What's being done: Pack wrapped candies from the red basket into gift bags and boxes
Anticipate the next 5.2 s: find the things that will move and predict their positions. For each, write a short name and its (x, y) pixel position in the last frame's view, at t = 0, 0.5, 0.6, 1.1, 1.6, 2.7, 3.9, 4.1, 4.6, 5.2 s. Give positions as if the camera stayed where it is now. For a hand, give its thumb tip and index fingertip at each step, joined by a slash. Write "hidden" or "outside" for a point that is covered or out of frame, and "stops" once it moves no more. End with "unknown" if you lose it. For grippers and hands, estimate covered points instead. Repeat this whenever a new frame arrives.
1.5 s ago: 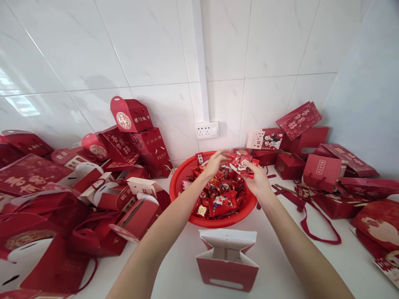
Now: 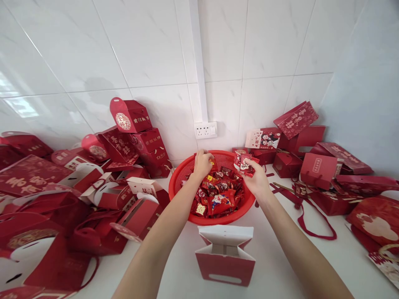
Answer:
red gift bag with window: (225, 262) (225, 262) (225, 262) (225, 262) (225, 262) (225, 262) (227, 256) (229, 246) (226, 245) (226, 244)
handful of red wrapped candies: (244, 165) (245, 165) (245, 165) (245, 165) (242, 164) (239, 180) (253, 201) (243, 205) (236, 199) (235, 205)
small orange wrapped candy: hidden hidden (231, 177) (224, 160) (224, 155) (218, 192) (232, 212) (225, 217) hidden hidden
left hand: (208, 162)/(217, 160) (228, 186)/(235, 182) (228, 182)/(234, 176) (225, 167)/(224, 162) (225, 159)/(224, 153) (219, 198)/(220, 180) (217, 240)/(222, 243) (217, 238)/(223, 233) (213, 248)/(224, 218) (212, 252)/(223, 214)
right hand: (244, 160)/(246, 158) (244, 159)/(248, 159) (244, 159)/(248, 159) (244, 159)/(247, 158) (240, 160)/(245, 159) (231, 183)/(231, 179) (243, 206)/(234, 193) (237, 208)/(225, 201) (231, 204)/(221, 191) (229, 213)/(219, 210)

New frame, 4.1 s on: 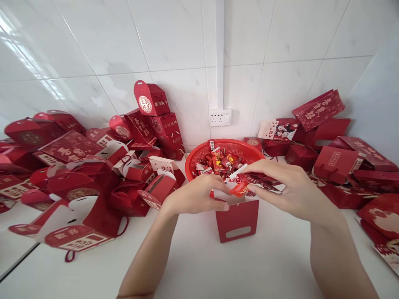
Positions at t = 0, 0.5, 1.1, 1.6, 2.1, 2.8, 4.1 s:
red gift bag with window: (237, 218) (235, 218) (234, 217) (234, 218) (235, 217) (235, 218) (235, 189)
handful of red wrapped candies: (257, 180) (250, 175) (248, 181) (248, 190) (253, 172) (233, 203) (235, 210)
left hand: (229, 208)/(234, 205) (225, 215)/(235, 194) (225, 218)/(235, 191) (225, 217)/(233, 192) (226, 216)/(233, 193) (225, 217)/(238, 193) (213, 163)/(215, 148)
right hand: (250, 183)/(239, 177) (245, 179)/(236, 168) (242, 188)/(233, 184) (237, 203)/(235, 186) (241, 172)/(250, 178) (230, 192)/(230, 201) (240, 168)/(238, 161)

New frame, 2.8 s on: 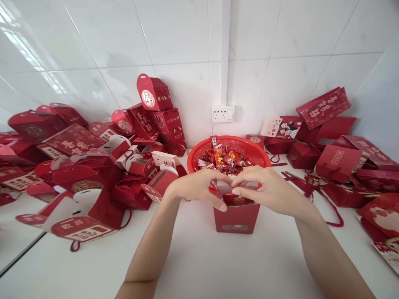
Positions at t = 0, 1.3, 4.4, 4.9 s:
red gift bag with window: (236, 213) (237, 184) hidden hidden
left hand: (228, 212)/(240, 189) (217, 158)/(219, 143) unknown
right hand: (233, 187)/(233, 196) (244, 163)/(242, 157) unknown

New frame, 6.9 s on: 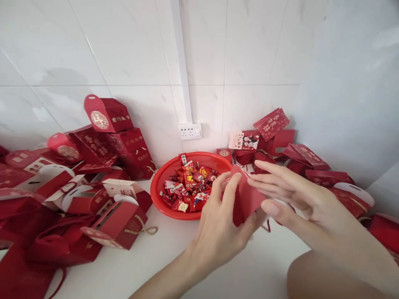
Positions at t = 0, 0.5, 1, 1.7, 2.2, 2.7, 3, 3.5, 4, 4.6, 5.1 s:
pinkish-red gift box with cord handles: (248, 198) (235, 237) (212, 284) (195, 260) (187, 271) stops
large red cartoon snack packet: (201, 199) (201, 199) (201, 199) (201, 199) (201, 199) (202, 200) (212, 174) hidden hidden hidden hidden
handful of red, white and gold candies: hidden hidden hidden hidden hidden hidden hidden hidden hidden (205, 176) (195, 177)
left hand: (251, 211)/(241, 175) (203, 210)/(215, 207) (178, 256)/(194, 257) (167, 261)/(184, 247) (177, 245)/(189, 224) (189, 211)/(191, 193) (193, 213)/(196, 192) (198, 201)/(198, 195) (195, 183)/(194, 193) (193, 183)/(197, 180) (197, 177)/(197, 165)
right hand: (261, 201)/(254, 162) (242, 237)/(229, 192) (250, 284)/(198, 248) (198, 271)/(211, 247) unknown

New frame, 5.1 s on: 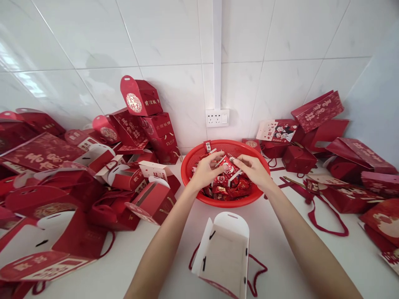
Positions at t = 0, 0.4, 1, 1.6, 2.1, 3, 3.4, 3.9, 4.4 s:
handful of red, white and gold candies: (226, 165) (214, 159) (216, 161) (221, 165) (215, 160) stops
left hand: (228, 166)/(226, 153) (215, 158)/(213, 150) (217, 158)/(217, 159) (224, 161)/(226, 164) (218, 159)/(212, 163) (221, 162)/(218, 165) (221, 162)/(218, 165) (220, 159)/(218, 162) (220, 159)/(218, 159)
right hand: (232, 160)/(235, 167) (236, 159)/(236, 160) (231, 202)/(224, 198) (229, 173)/(234, 165) (231, 180)/(229, 181) (234, 200)/(235, 193) (225, 181)/(232, 182) (232, 171)/(235, 167) (237, 168)/(237, 158)

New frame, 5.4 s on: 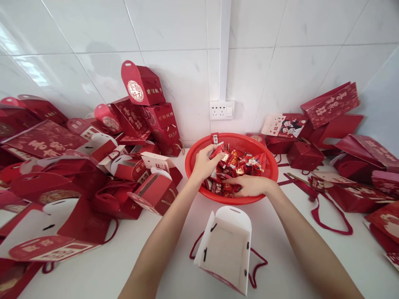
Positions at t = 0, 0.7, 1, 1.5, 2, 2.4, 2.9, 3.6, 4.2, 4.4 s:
handful of red, white and gold candies: (220, 153) (220, 152) (220, 151) (225, 158) (226, 162) (218, 145) (223, 146) (221, 144) (215, 162) (201, 159)
red floral candy packet: hidden (237, 183) (241, 173) (247, 156) (235, 156) (222, 139) (228, 141) (227, 138) (245, 183) (238, 235)
small red candy with gold print: hidden hidden hidden hidden hidden hidden (232, 188) (214, 265) stops
left hand: (224, 153)/(223, 154) (222, 151)/(221, 152) (223, 151)/(221, 152) (233, 160)/(232, 149) (237, 165)/(239, 163) (220, 146)/(220, 143) (221, 147)/(222, 147) (221, 145)/(223, 141) (225, 175)/(236, 170) (209, 166)/(219, 161)
right hand: (233, 197)/(221, 183) (226, 175)/(239, 183) (235, 157)/(237, 166) (249, 145)/(246, 153) (238, 156)/(231, 156) (238, 164)/(231, 166) (234, 190)/(238, 189) (228, 229)/(229, 227) (245, 188)/(253, 168) (236, 226)/(228, 210)

